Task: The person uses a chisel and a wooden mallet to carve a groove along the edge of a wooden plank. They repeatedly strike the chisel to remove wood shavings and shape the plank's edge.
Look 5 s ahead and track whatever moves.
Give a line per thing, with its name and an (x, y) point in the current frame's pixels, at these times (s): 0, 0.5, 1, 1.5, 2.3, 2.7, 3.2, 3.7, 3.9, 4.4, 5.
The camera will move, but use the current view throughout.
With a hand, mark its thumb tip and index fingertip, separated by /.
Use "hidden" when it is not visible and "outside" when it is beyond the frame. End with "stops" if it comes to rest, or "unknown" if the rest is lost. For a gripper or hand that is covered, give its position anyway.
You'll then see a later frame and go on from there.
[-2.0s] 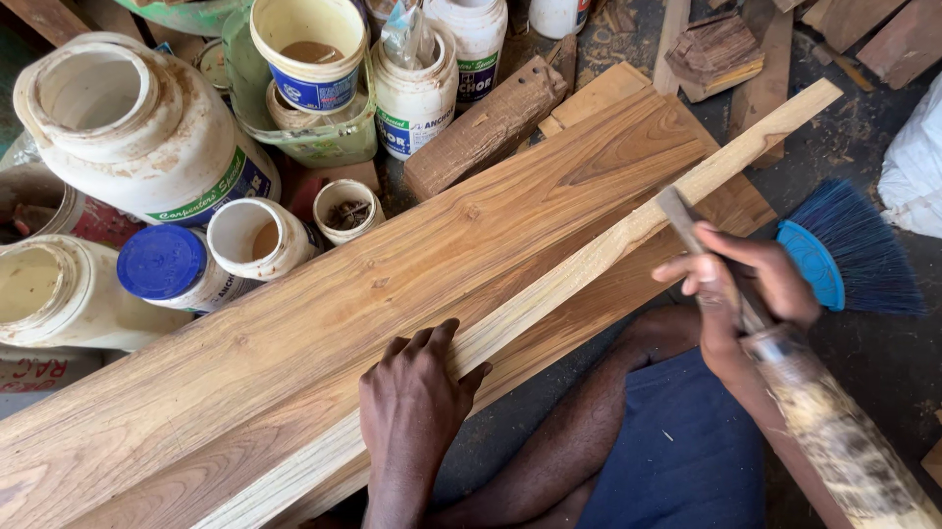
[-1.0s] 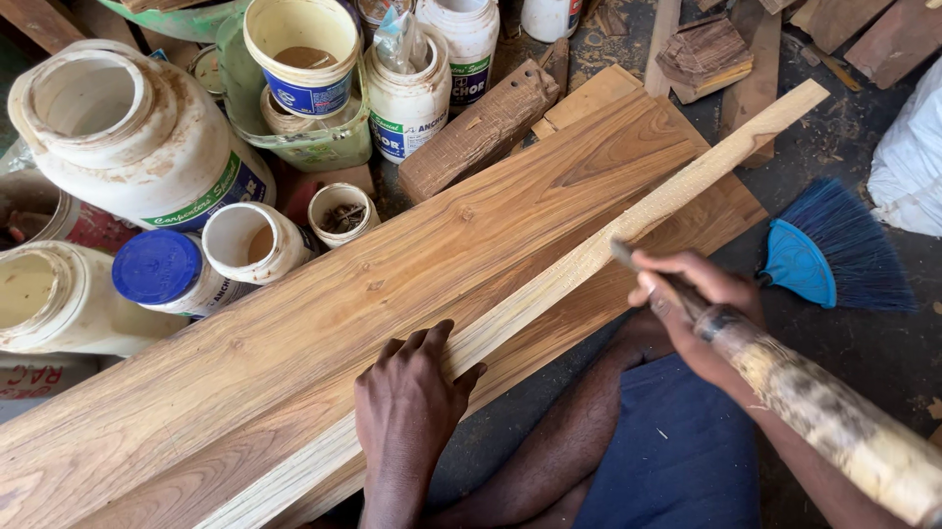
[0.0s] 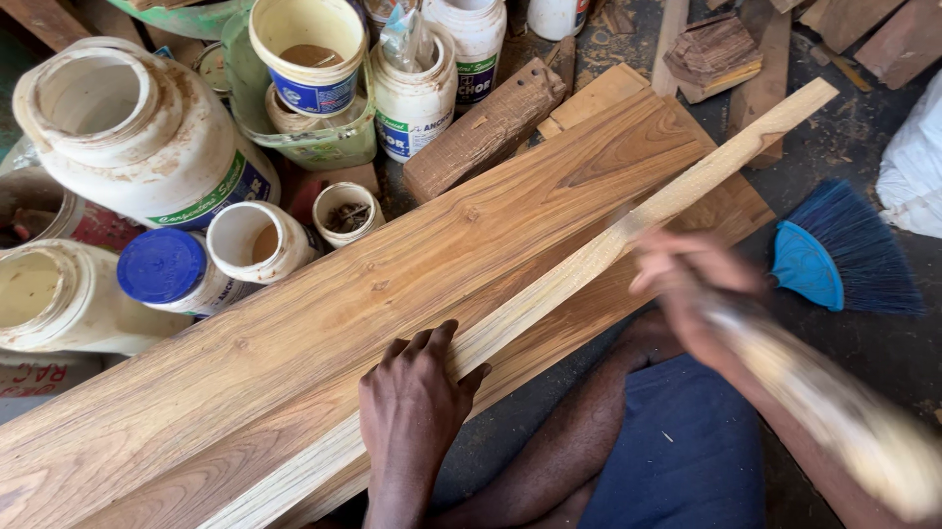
wooden-handled chisel: (773, 360) (754, 339) (763, 350) (784, 376) (773, 370) (772, 368) (746, 359) (759, 371) (746, 363) (741, 350) (739, 448)
right hand: (656, 266)/(658, 232) (640, 274)/(628, 244) (653, 258)/(651, 226) (669, 270)/(662, 234) (660, 276)/(659, 241) (659, 288)/(657, 249) (634, 288)/(620, 254) (641, 276)/(635, 244) (628, 287)/(615, 257) (629, 281)/(614, 248) (696, 353)/(694, 318)

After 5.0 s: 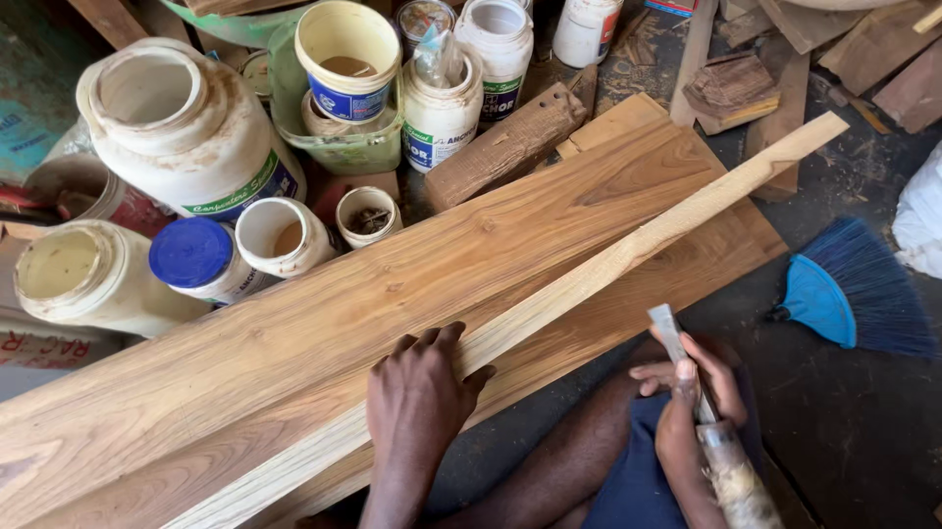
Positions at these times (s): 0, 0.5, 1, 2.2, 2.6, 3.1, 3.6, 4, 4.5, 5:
wooden-handled chisel: (724, 456) (731, 458) (736, 447) (722, 441) (709, 463) (636, 463) (693, 433) (700, 439) (681, 453) (650, 460)
long pale-edged wooden plank: (508, 331) (404, 396) (404, 396) (404, 396) (387, 417) (411, 423) stops
left hand: (486, 378)/(451, 328) (506, 388)/(460, 320) (513, 506)/(442, 396) (511, 384)/(448, 298) (485, 390)/(446, 353) (472, 419)/(431, 366) (454, 409)/(422, 388) (452, 411)/(426, 388) stops
right hand: (684, 362)/(683, 328) (670, 361)/(662, 339) (679, 352)/(672, 327) (652, 373)/(668, 362) (657, 388)/(681, 391) (549, 383)/(575, 400) (670, 376)/(625, 371) (652, 384)/(627, 376) (617, 384)/(598, 392) (594, 412)/(602, 390)

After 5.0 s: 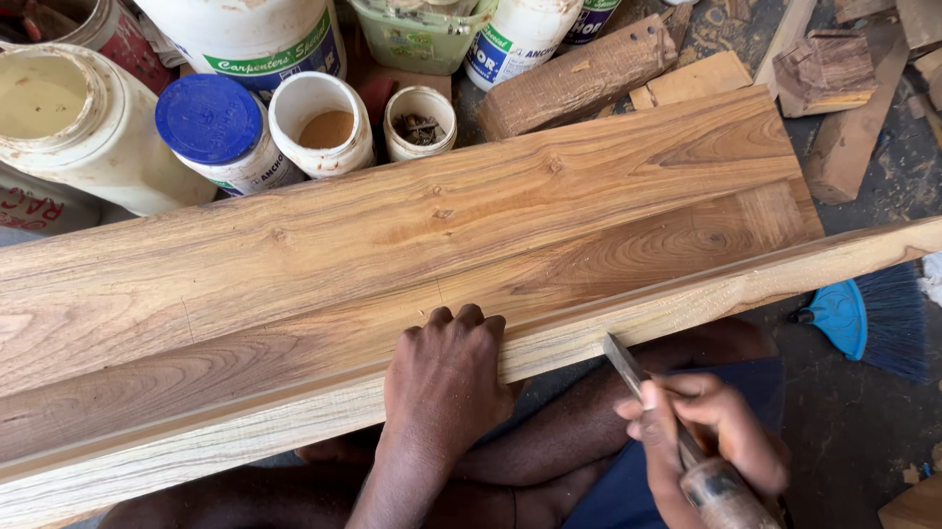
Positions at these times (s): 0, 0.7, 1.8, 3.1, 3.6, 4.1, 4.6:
wooden-handled chisel: (706, 478) (760, 470) (761, 483) (745, 492) (725, 490) (744, 480) (797, 502)
left hand: (513, 382)/(486, 344) (511, 381)/(489, 345) (516, 382)/(501, 341) (517, 384)/(494, 339) (518, 384)/(497, 341) (520, 386)/(501, 335) (520, 378)/(509, 324)
right hand: (658, 416)/(657, 389) (741, 404)/(682, 382) (733, 411)/(747, 400) (699, 380)/(679, 365) (650, 389)/(666, 392) (688, 384)/(709, 393) (745, 417)/(738, 418)

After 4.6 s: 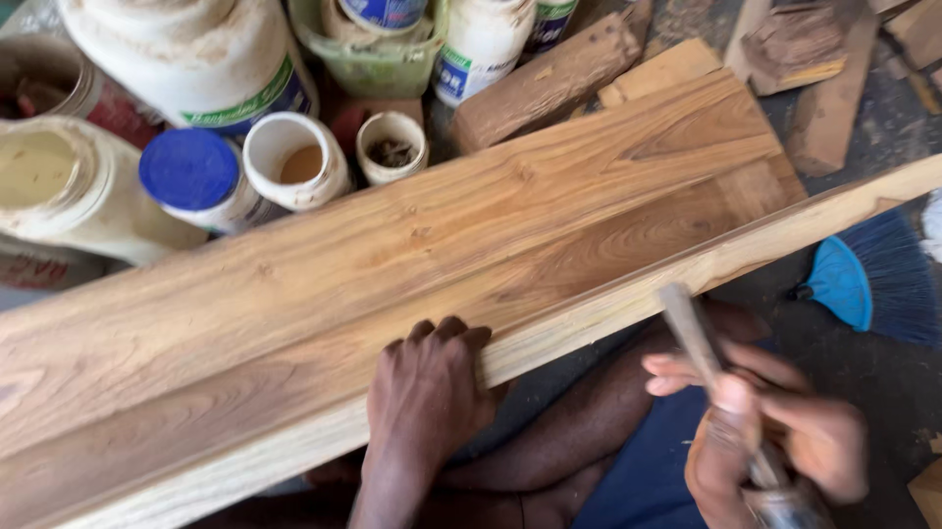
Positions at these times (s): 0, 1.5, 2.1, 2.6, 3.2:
wooden-handled chisel: (765, 470) (728, 454) (712, 467) (719, 468) (777, 483)
right hand: (709, 392)/(704, 393) (667, 349)/(683, 351) (666, 383)/(679, 390) (638, 370)/(656, 376) (698, 392)/(683, 390)

